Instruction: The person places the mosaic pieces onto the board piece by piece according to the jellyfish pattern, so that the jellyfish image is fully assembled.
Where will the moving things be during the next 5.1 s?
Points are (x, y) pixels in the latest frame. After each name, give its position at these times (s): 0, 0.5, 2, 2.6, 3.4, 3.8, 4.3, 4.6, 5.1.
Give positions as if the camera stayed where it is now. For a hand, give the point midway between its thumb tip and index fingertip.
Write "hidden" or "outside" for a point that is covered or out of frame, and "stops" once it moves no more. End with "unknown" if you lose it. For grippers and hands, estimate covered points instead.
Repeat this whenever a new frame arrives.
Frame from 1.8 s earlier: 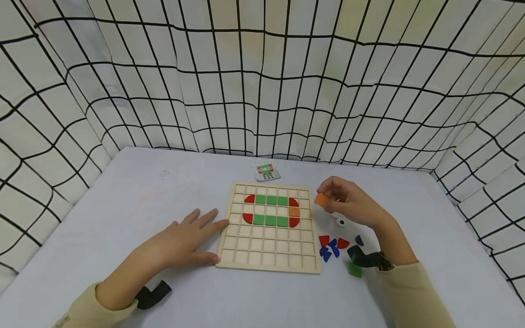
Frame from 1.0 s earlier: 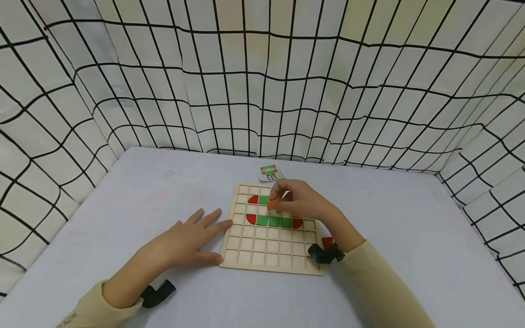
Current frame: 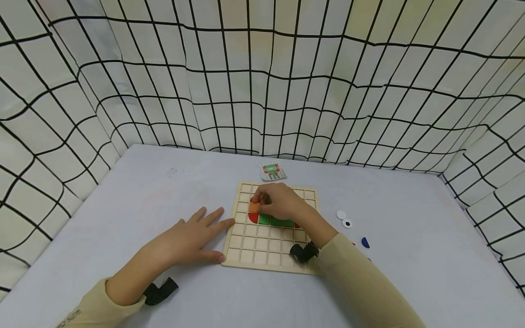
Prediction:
round white eye piece: (341, 215) (341, 215) (330, 214) (320, 210) (279, 208) (268, 210) stops
right hand: (244, 206) (261, 201) (319, 214) (310, 208) (268, 206) (257, 209) (256, 206) (265, 202) (323, 204)

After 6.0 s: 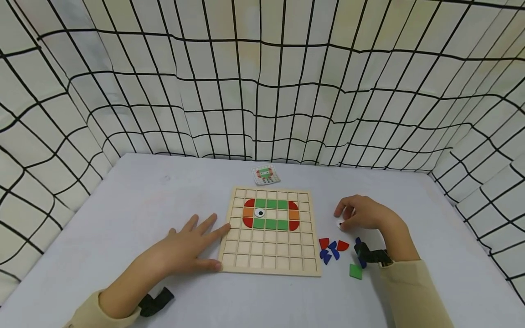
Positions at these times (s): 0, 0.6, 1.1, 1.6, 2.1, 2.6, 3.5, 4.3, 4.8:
round white eye piece: (340, 223) (334, 222) (324, 213) (314, 210) (304, 215) (288, 215) (281, 214) stops
right hand: (327, 222) (323, 221) (311, 211) (302, 207) (293, 213) (278, 212) (270, 212) (287, 210) (318, 231)

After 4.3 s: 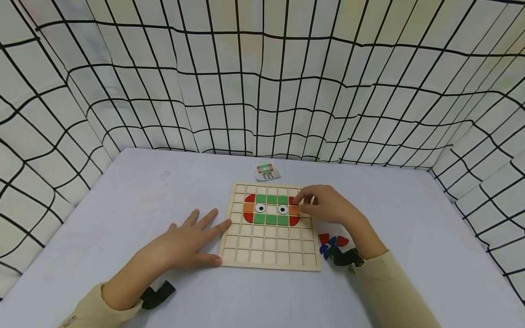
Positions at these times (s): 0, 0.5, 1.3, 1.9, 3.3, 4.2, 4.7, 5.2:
green square tile: (352, 268) (352, 268) (352, 268) (354, 267) (277, 221) (270, 232) stops
right hand: (287, 206) (318, 226) (328, 242) (341, 271) (269, 218) (261, 228) (270, 222) (305, 224)

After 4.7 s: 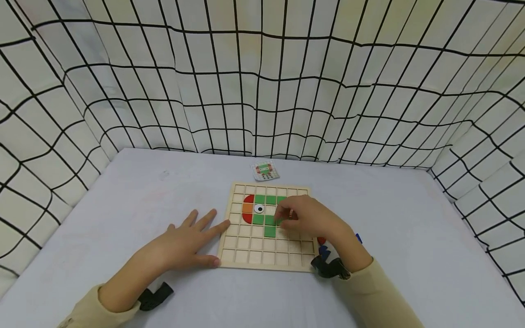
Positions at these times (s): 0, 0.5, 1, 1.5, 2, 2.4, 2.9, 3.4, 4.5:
red quarter-circle tile: (321, 241) (321, 241) (321, 235) (321, 224) (317, 220) (307, 217) (292, 223) (283, 231) (280, 234)
right hand: (269, 223) (304, 225) (311, 228) (311, 225) (307, 221) (296, 215) (281, 221) (272, 226) (270, 235)

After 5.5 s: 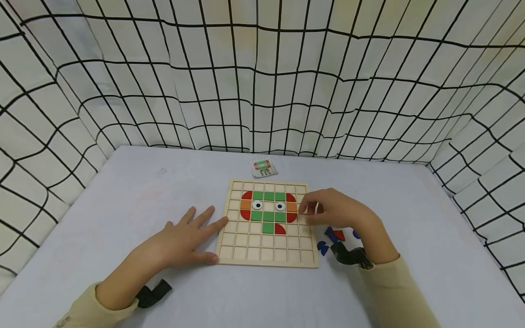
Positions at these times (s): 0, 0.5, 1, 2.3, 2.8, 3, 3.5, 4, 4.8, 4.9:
red quarter-circle tile: (339, 235) (337, 234) (334, 224) (292, 210) (266, 220) (256, 225) stops
right hand: (293, 218) (322, 233) (321, 224) (282, 209) (256, 219) (248, 222) (245, 227) (256, 223) (346, 241) (341, 242)

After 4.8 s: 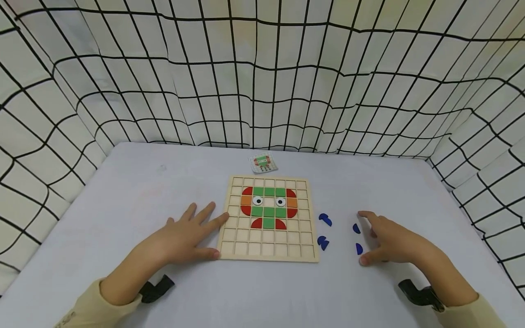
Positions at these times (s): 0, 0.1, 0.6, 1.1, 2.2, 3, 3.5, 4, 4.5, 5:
blue semicircle tile: (356, 229) (356, 229) (330, 220) (324, 203) (330, 205) (292, 219) (281, 234) stops
blue semicircle tile: (323, 217) (323, 217) (320, 216) (316, 204) stops
blue semicircle tile: (328, 222) (328, 222) (325, 222) (320, 207) (323, 210) (323, 210) (323, 210) (323, 210) (323, 210) hidden
blue semicircle tile: (321, 240) (321, 240) (319, 233) (316, 211) (318, 212) hidden hidden hidden hidden hidden
right hand: (346, 237) (341, 238) (308, 227) (305, 208) (320, 204) (283, 219) (271, 234) (271, 234) (271, 234) (277, 231)

